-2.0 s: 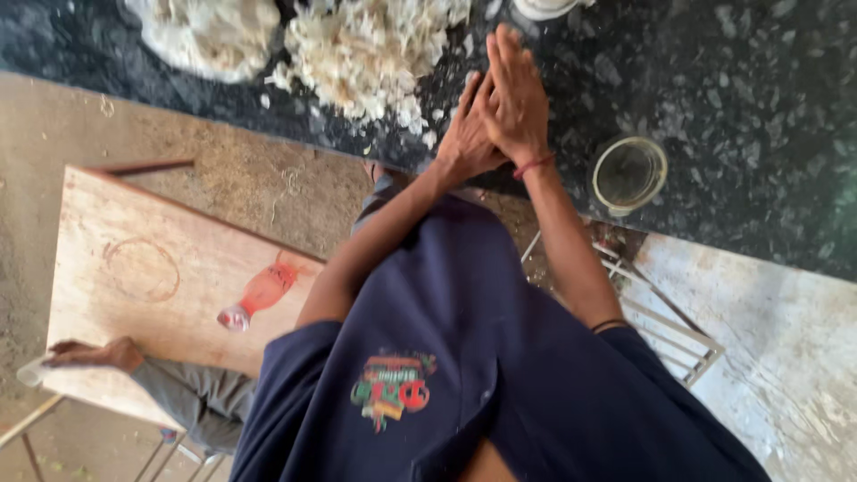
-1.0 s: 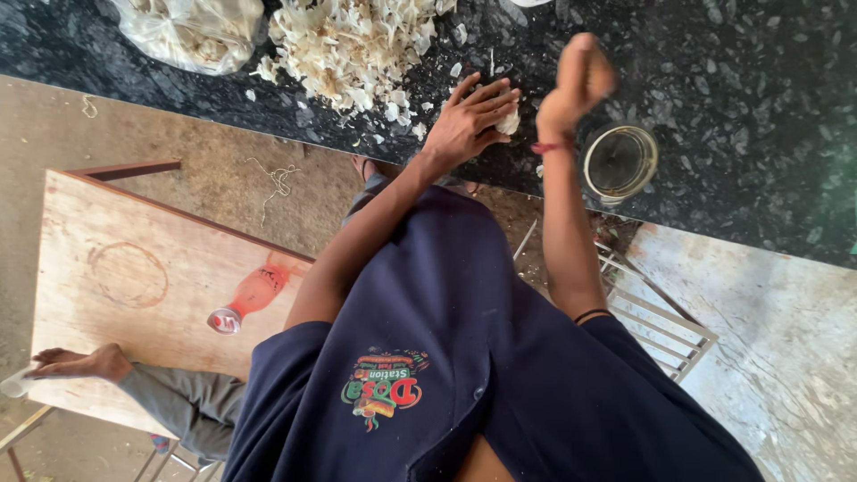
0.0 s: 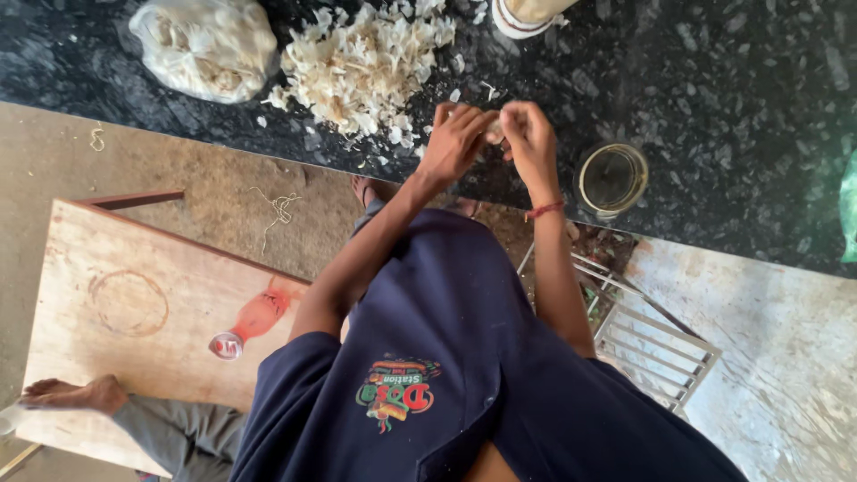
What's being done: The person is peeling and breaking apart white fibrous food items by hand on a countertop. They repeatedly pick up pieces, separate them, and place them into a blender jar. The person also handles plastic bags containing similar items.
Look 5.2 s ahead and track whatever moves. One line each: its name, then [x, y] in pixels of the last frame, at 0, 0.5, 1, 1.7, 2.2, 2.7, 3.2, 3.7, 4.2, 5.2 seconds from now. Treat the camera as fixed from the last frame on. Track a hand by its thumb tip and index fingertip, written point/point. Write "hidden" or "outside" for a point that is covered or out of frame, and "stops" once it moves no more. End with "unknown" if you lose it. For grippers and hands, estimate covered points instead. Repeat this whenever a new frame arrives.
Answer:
garlic bulb: [494, 130] [481, 112] [458, 91] [431, 106] [442, 99] [456, 98] [453, 96] [453, 106] [433, 106] [406, 79]
left hand: [491, 138]/[494, 110] [480, 110]/[483, 93] [439, 80]/[459, 75] [423, 78]/[438, 94] [445, 99]/[442, 89] [456, 91]/[460, 96] [455, 91]/[458, 96] [458, 106]/[457, 85] [441, 79]/[433, 83] [423, 86]/[409, 54]
right hand: [504, 107]/[502, 105] [493, 106]/[482, 105] [473, 107]/[464, 85] [479, 81]/[458, 92] [457, 103]/[456, 80] [475, 104]/[476, 87] [479, 95]/[467, 99] [472, 96]/[473, 102] [472, 107]/[458, 101] [371, 344]/[348, 353]

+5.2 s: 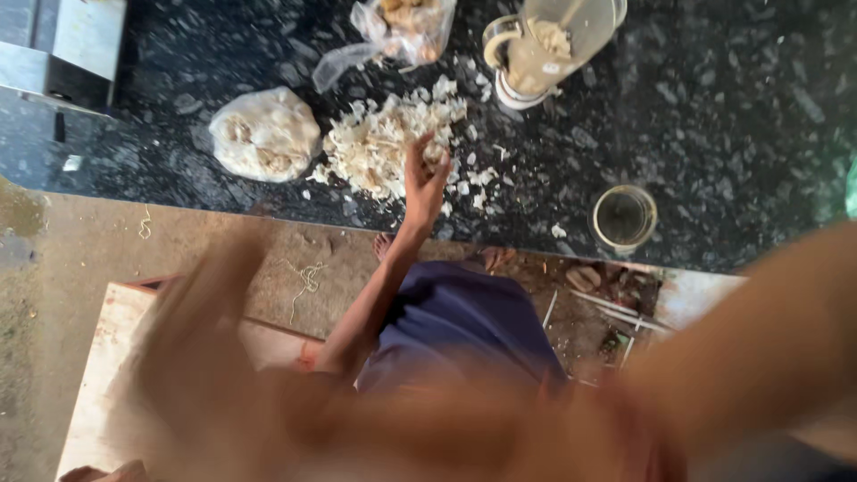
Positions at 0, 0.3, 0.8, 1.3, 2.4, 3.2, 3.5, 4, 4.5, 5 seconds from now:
garlic bulb: [433, 155] [435, 159] [450, 152] [465, 172] [428, 159] [439, 167] [440, 167] [441, 158] [442, 167] [463, 169]
left hand: [447, 159]/[433, 137] [450, 158]/[433, 140] [454, 159]/[447, 133] [466, 173]/[468, 152] [431, 152]/[433, 148] [440, 158]/[448, 153] [442, 161]/[449, 157] [450, 165]/[444, 138] [447, 164]/[452, 151] [463, 166]/[469, 160]
right hand: [456, 318]/[436, 331] [440, 445]/[420, 443] [486, 118]/[480, 107] [474, 159]/[467, 159] [473, 162]/[467, 152] [481, 152]/[473, 139] [557, 68]/[545, 81] [444, 147]/[441, 139] [451, 157]/[455, 161] [468, 165]/[463, 157]

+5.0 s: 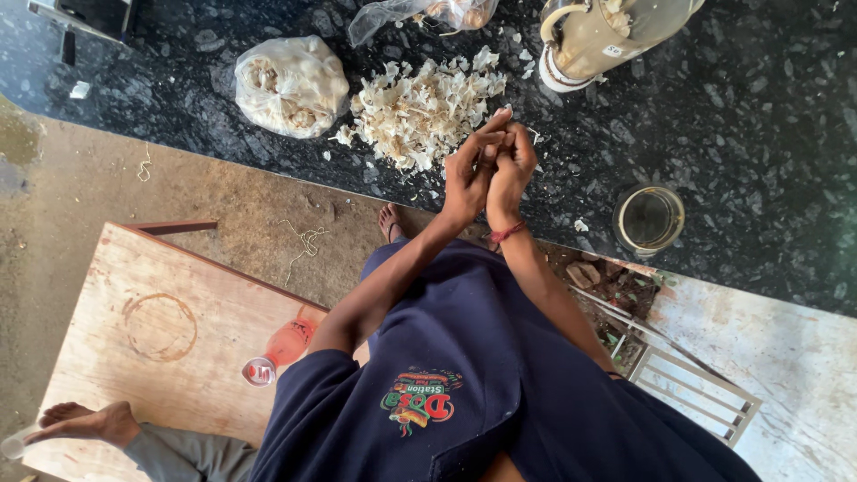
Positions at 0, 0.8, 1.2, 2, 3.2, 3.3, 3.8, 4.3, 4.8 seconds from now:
garlic bulb: [493, 147] [484, 140] [491, 153] [484, 161] [467, 161] [466, 160] [484, 159] [500, 158] [512, 155]
left hand: [495, 144]/[502, 138] [449, 119]/[469, 115] [459, 128]/[470, 125] [458, 125]/[475, 118] [452, 121]/[494, 124] [449, 121]/[496, 123] [453, 125]/[505, 134] [473, 140]/[496, 143] [467, 123]/[479, 135]
right hand: [497, 143]/[494, 133] [518, 122]/[494, 132] [499, 126]/[494, 142] [469, 152]/[472, 156] [466, 164]/[469, 138] [467, 167]/[464, 141] [476, 160]/[468, 155] [494, 143]/[495, 151] [500, 150]/[508, 138]

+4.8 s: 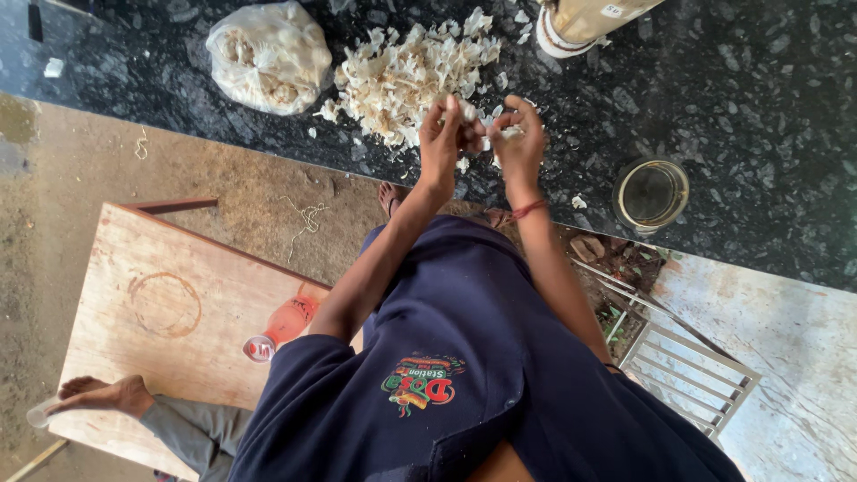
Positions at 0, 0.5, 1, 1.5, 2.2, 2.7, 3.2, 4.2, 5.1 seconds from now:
garlic bulb: [508, 133] [502, 137] [508, 129] [506, 135] [495, 132] [490, 127] [492, 130] [472, 131] [482, 126]
right hand: [495, 127]/[503, 113] [508, 138]/[504, 128] [518, 128]/[513, 123] [515, 133]/[501, 126] [496, 141]/[486, 117] [513, 130]/[489, 117] [506, 124]/[492, 126] [502, 118]/[490, 125] [487, 129]/[491, 128]

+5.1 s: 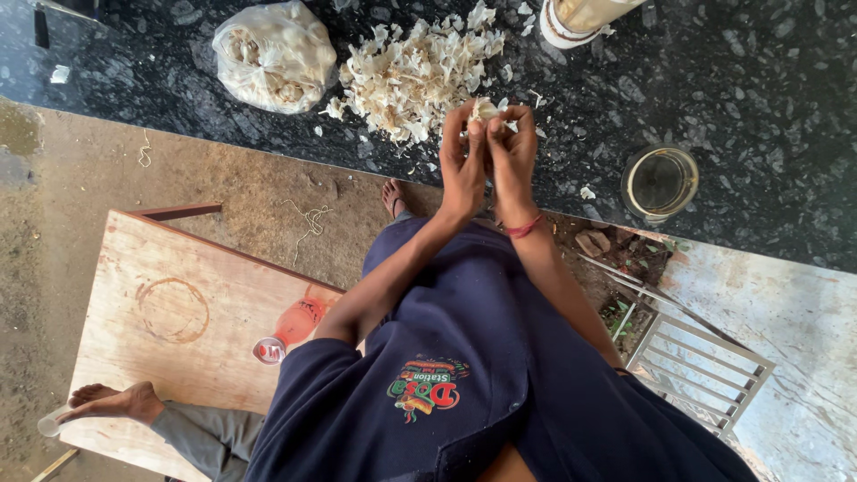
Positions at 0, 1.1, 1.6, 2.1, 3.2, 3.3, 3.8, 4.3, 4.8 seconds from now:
garlic bulb: [487, 115] [470, 112] [467, 108] [461, 110] [487, 117] [494, 110] hidden hidden hidden
clear blender jar: [584, 16] [584, 16] [584, 16] [584, 16] [584, 16] [584, 16] [584, 16] outside outside
left hand: [478, 122]/[483, 103] [460, 117]/[465, 103] [458, 117]/[460, 99] [456, 113]/[459, 100] [464, 100]/[465, 120] [444, 86]/[453, 101] [412, 63]/[410, 60] [414, 14]/outside outside
right hand: [493, 118]/[496, 117] [482, 121]/[479, 113] [478, 122]/[483, 113] [484, 124]/[484, 124] [500, 105]/[484, 110] [504, 105]/[496, 93] [544, 83]/[534, 80] outside [581, 10]/[593, 22]

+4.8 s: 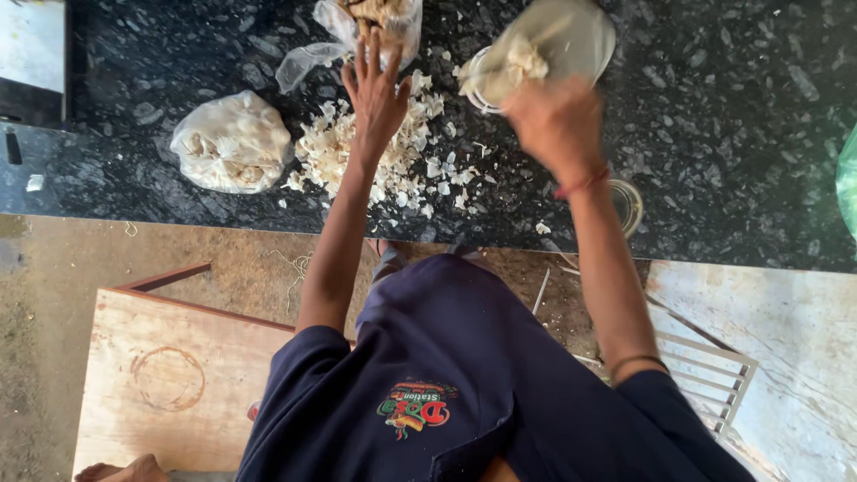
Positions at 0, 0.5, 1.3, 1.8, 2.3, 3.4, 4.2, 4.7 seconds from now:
clear blender jar: [542, 56] [560, 60] [555, 82] stops
plastic bag of garlic: [232, 143] [232, 143] [264, 156] [256, 159] [261, 155] [281, 144] stops
left hand: [405, 81]/[398, 41] [238, 171]/[211, 161] [231, 177]/[228, 168] [257, 187]/[229, 168] [247, 185]/[237, 170] [450, 188]/[453, 176] [530, 211]/[528, 208] [516, 230]/[518, 227]
right hand: [506, 103]/[519, 111] [475, 123]/[486, 91] [268, 162]/[260, 158] [265, 169]/[252, 157] [268, 163]/[266, 153] [470, 169]/[473, 169] [544, 148]/[559, 129] [539, 169]/[542, 158]

